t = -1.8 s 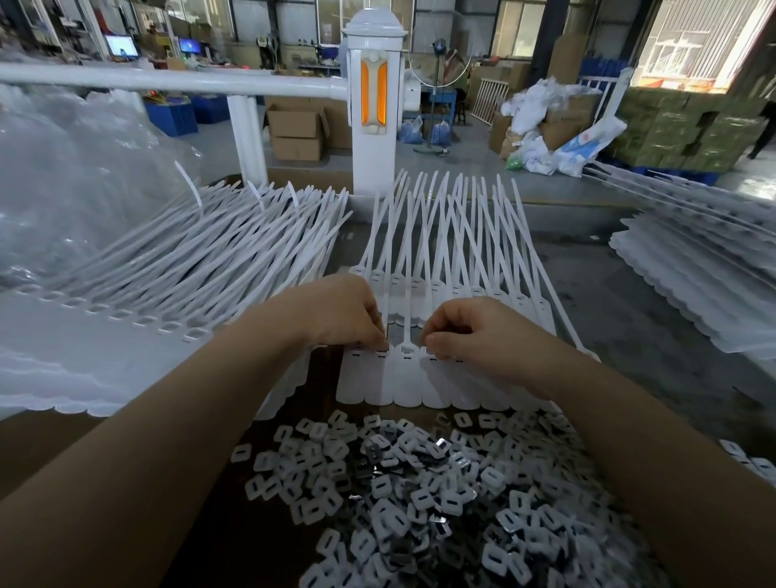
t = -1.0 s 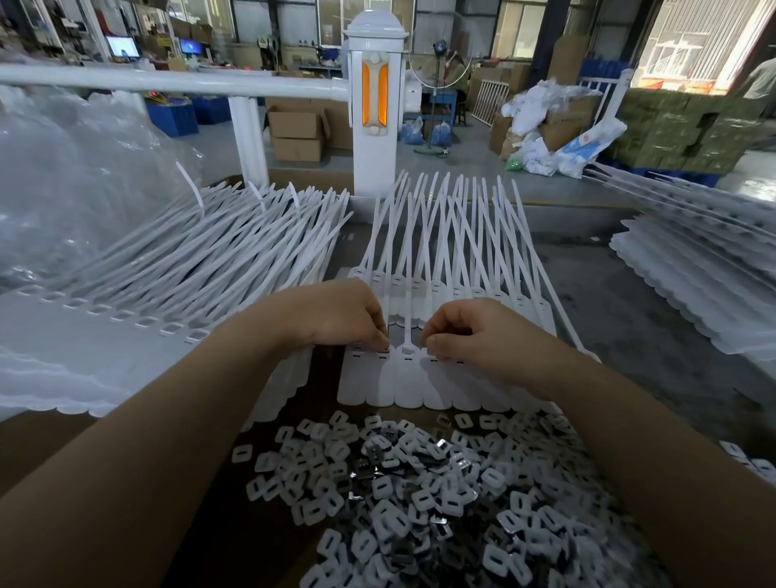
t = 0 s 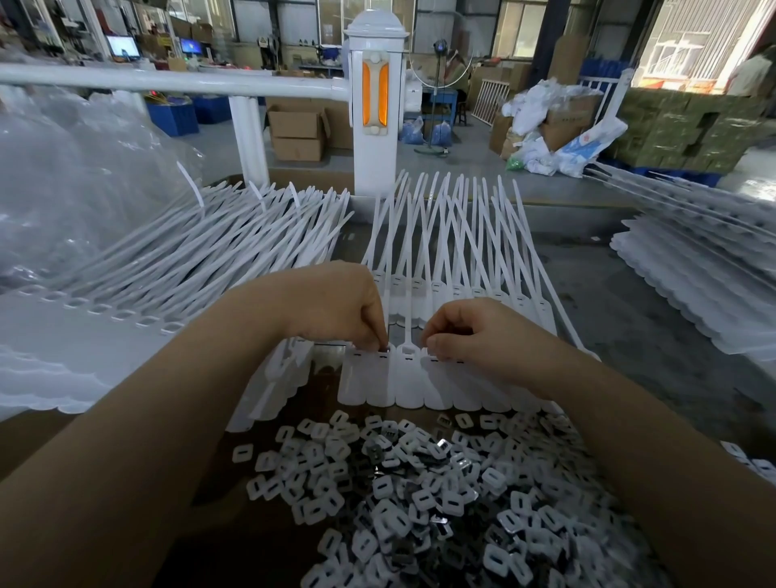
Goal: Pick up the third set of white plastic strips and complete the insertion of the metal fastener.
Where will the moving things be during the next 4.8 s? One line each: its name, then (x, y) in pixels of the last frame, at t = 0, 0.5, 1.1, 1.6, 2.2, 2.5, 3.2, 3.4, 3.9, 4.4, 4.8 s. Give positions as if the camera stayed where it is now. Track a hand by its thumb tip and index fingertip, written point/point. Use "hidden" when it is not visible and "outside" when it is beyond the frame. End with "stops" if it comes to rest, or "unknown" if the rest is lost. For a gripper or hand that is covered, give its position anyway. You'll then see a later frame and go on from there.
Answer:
small metal fastener: (464, 421) (463, 420) (429, 319) (438, 326) (427, 321) (429, 328) (425, 327) (424, 327) (409, 351) hidden hidden
left hand: (381, 342)/(398, 346) (466, 405)/(484, 405) (428, 319)/(423, 315) (433, 331)/(433, 329) (419, 322)/(414, 323) (387, 334)/(372, 341) (387, 341)/(384, 345) (390, 345)/(382, 343) (390, 346)/(377, 337) (392, 349)/(378, 343) (390, 342)/(377, 343)
right hand: (425, 340)/(418, 341) (436, 334)/(424, 334) (439, 317)/(429, 329) (439, 317)/(431, 325) (434, 317)/(428, 325) (434, 324)/(427, 330) (431, 326)/(422, 330) (430, 325)/(423, 329) (415, 353)/(408, 351) (392, 425)/(377, 416) (391, 433)/(384, 421)

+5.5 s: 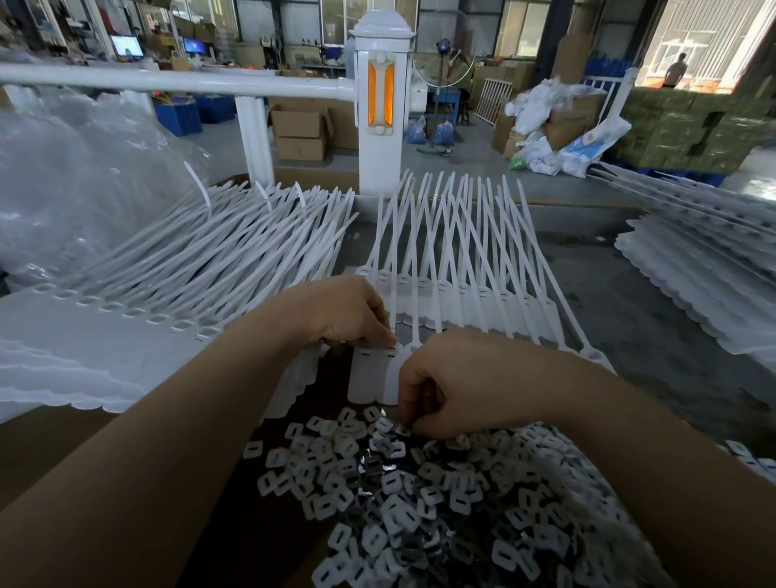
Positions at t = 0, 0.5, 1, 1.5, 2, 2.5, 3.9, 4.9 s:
small metal fastener: (406, 427) (422, 325) (430, 322) (423, 313) (430, 304) (437, 309) (423, 350) (428, 347)
left hand: (400, 337)/(386, 341) (412, 322)/(409, 328) (427, 320)/(423, 328) (417, 315)/(414, 322) (426, 303)/(424, 315) (437, 297)/(432, 309) (418, 347)/(431, 349) (425, 339)/(441, 339)
right hand: (406, 426)/(390, 419) (430, 330)/(423, 335) (442, 315)/(431, 317) (427, 316)/(429, 313) (438, 300)/(437, 308) (437, 304)/(434, 313) (446, 320)/(450, 331) (451, 321)/(453, 333)

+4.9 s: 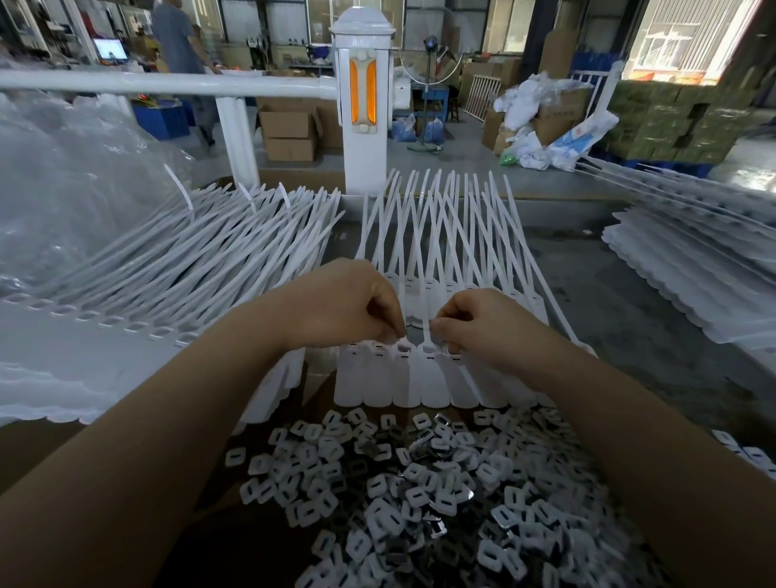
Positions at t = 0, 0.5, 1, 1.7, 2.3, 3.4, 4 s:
small metal fastener: (422, 421) (425, 425) (423, 317) (420, 318) (415, 321) (404, 345) hidden
left hand: (400, 336)/(416, 335) (425, 431)/(434, 418) (422, 331)/(416, 320) (418, 306)/(415, 315) (403, 326)/(400, 335) (403, 343)/(388, 337) (401, 339)/(391, 338)
right hand: (428, 317)/(430, 328) (425, 317)/(431, 325) (422, 311)/(422, 328) (419, 317)/(419, 322) (428, 314)/(421, 320) (409, 343)/(402, 341) (382, 441)/(356, 417)

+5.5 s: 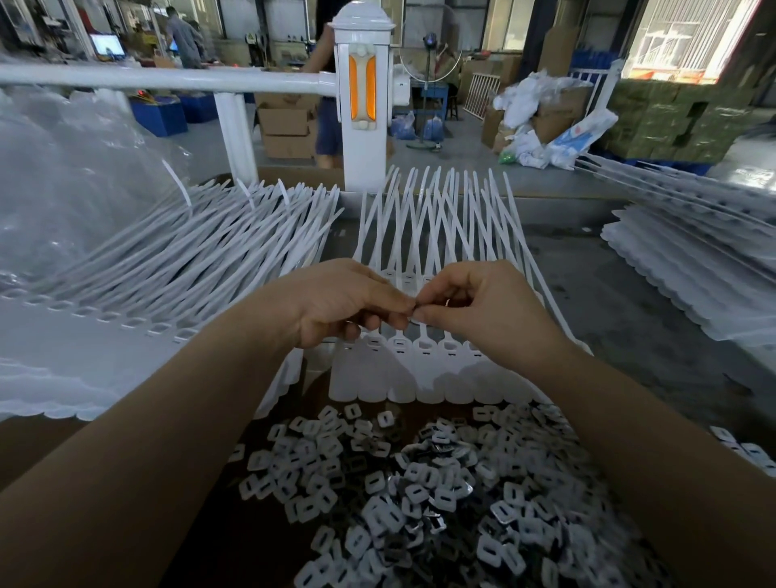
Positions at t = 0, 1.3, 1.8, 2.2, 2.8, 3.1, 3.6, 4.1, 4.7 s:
small metal fastener: (412, 310) (426, 347) (425, 346) hidden hidden hidden hidden hidden hidden
small metal fastener: hidden hidden hidden (375, 422) (375, 390) (422, 326) (429, 331) (425, 344) (424, 348)
left hand: (411, 310)/(408, 318) (411, 353)/(406, 342) (410, 354)/(405, 342) (404, 338)/(404, 341) (404, 333)/(402, 337) (408, 328)/(407, 329) (410, 347)/(410, 337) (414, 353)/(411, 341) (410, 354)/(414, 339)
right hand: (412, 313)/(415, 305) (424, 338)/(428, 346) (426, 338)/(423, 340) (377, 414)/(364, 409) (374, 387)/(367, 385) (428, 329)/(424, 327) (425, 330)/(426, 334) (421, 336)/(422, 340) (422, 345)/(425, 341)

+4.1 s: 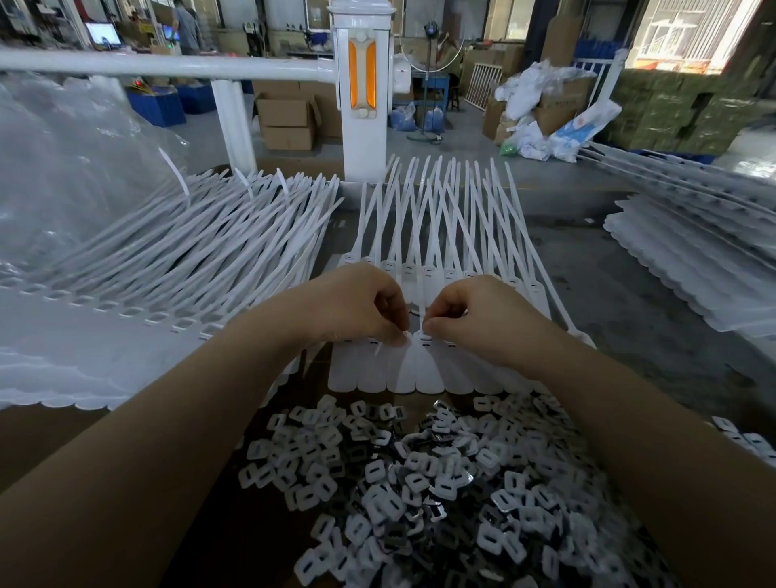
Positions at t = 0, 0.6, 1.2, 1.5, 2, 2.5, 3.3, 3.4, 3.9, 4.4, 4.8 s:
small metal fastener: hidden hidden hidden hidden hidden (399, 418) (424, 286) (425, 287) (425, 291) (431, 282) (430, 298)
left hand: (411, 340)/(408, 327) (408, 340)/(412, 325) (408, 331)/(441, 327) (403, 314)/(429, 326) (408, 313)/(420, 314) (409, 312)/(420, 312) (424, 296)/(425, 301) (426, 294)/(426, 299) (425, 293)/(425, 299) (419, 291)/(421, 291) (433, 316)/(429, 305)
right hand: (418, 323)/(419, 326) (420, 332)/(423, 327) (433, 305)/(429, 310) (428, 314)/(422, 316) (396, 421)/(370, 413) (400, 411)/(386, 405) (426, 287)/(427, 282) (422, 290)/(426, 283) (421, 300)/(423, 279) (436, 274)/(431, 277) (433, 290)/(437, 298)

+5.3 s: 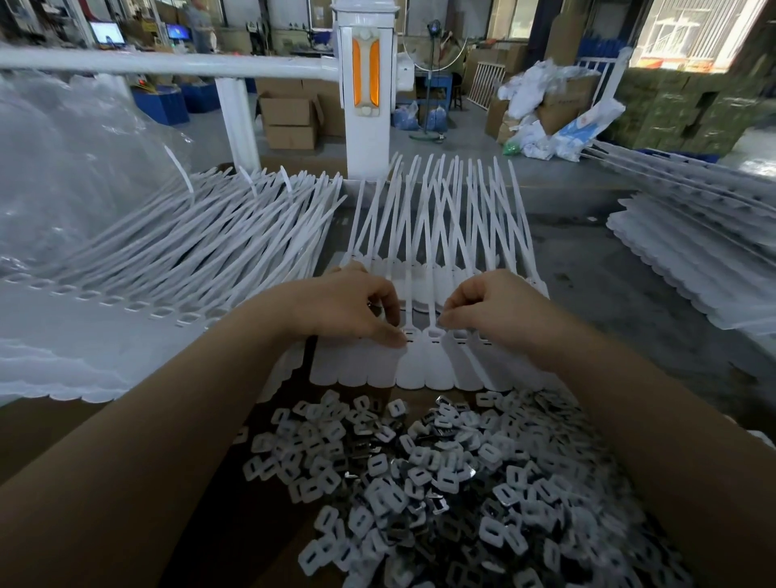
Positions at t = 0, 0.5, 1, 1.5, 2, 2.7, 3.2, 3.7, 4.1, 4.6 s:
small metal fastener: (396, 407) (396, 407) (396, 407) (396, 407) (390, 395) (412, 293) (418, 293) (436, 325) (431, 331) hidden
left hand: (409, 341)/(399, 322) (411, 341)/(400, 322) (410, 341)/(401, 321) (408, 340)/(405, 319) (406, 338)/(402, 317) (411, 294)/(410, 302) (420, 294)/(418, 299) (420, 351)/(404, 327) (420, 351)/(404, 327) (421, 352)/(438, 328)
right hand: (437, 319)/(443, 326) (427, 331)/(434, 335) (432, 332)/(430, 329) (397, 383)/(387, 375) (388, 391)/(378, 385) (412, 298)/(412, 289) (419, 288)/(419, 291) (431, 320)/(436, 328) (427, 323)/(435, 331) (448, 307)/(441, 314)

